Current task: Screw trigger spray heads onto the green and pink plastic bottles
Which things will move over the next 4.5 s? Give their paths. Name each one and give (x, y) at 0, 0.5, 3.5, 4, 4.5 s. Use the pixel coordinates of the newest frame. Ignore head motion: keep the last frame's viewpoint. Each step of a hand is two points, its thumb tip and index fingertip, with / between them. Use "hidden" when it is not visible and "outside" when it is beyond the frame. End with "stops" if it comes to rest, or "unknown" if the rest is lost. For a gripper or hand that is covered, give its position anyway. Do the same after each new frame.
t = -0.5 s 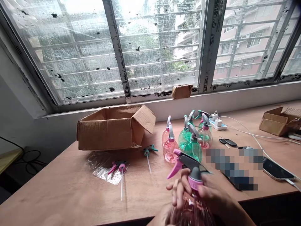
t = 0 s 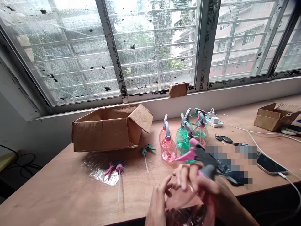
pink bottle with pink and grey spray head: (193, 206) (198, 203) (181, 158) stops
clear pink plastic bottle: hidden hidden hidden (122, 116) (112, 184)
right hand: (193, 178)/(194, 191) (216, 184)/(208, 200) unknown

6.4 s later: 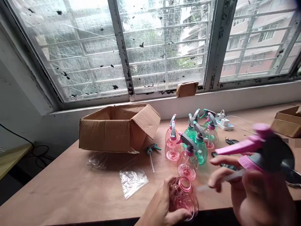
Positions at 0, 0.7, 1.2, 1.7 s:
clear pink plastic bottle: (183, 198) (176, 193) (174, 217) (174, 222)
pink and grey trigger spray head: (261, 152) (180, 173) (184, 181) (186, 183)
left hand: (193, 223)/(179, 181) (186, 205)/(174, 171) (170, 204)/(187, 200) (167, 199)/(187, 212)
right hand: (255, 170)/(240, 155) (179, 182)/(174, 173) (185, 193)/(170, 181) (188, 199)/(174, 188)

